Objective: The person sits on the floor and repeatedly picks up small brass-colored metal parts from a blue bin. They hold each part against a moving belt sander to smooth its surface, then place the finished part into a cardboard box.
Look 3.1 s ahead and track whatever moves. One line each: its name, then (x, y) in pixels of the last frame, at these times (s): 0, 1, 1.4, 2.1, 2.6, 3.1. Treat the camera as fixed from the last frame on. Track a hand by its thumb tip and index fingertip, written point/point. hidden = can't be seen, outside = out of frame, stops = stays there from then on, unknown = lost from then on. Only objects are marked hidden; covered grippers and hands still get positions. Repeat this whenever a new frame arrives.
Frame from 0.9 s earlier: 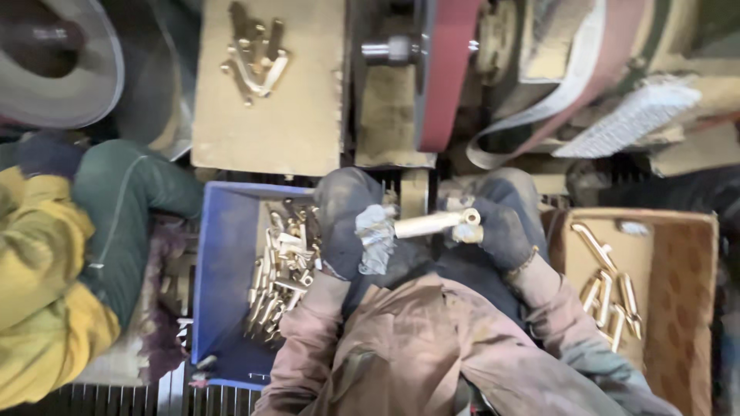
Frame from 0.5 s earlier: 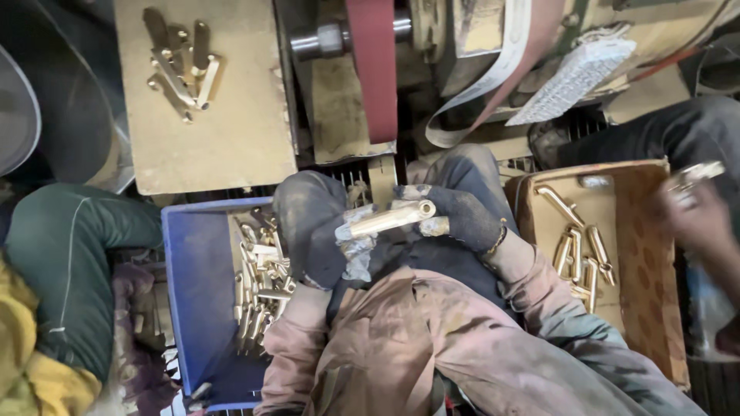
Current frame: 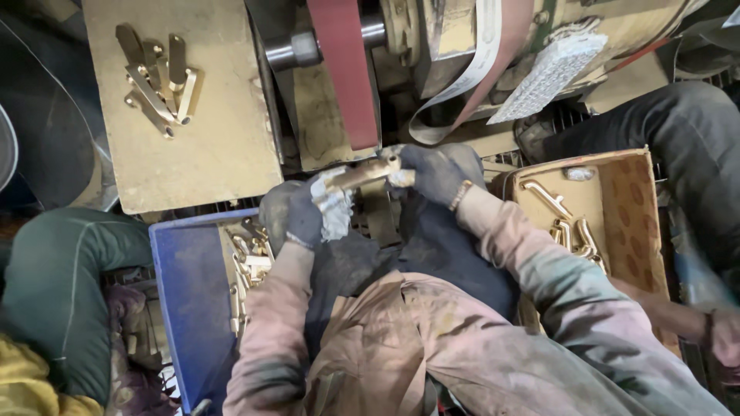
brass lever handle: (363, 173) (364, 152) (360, 165) (384, 235) (384, 193) (383, 155)
left hand: (330, 195)/(336, 178) (328, 159)/(332, 158) (337, 185)/(342, 181) (330, 233)/(334, 221) (351, 199)/(360, 187) (358, 153)/(367, 148)
right hand: (392, 177)/(391, 159) (378, 145)/(374, 145) (389, 168)/(385, 150) (413, 249)/(402, 215) (409, 213)/(413, 185) (401, 166)/(412, 147)

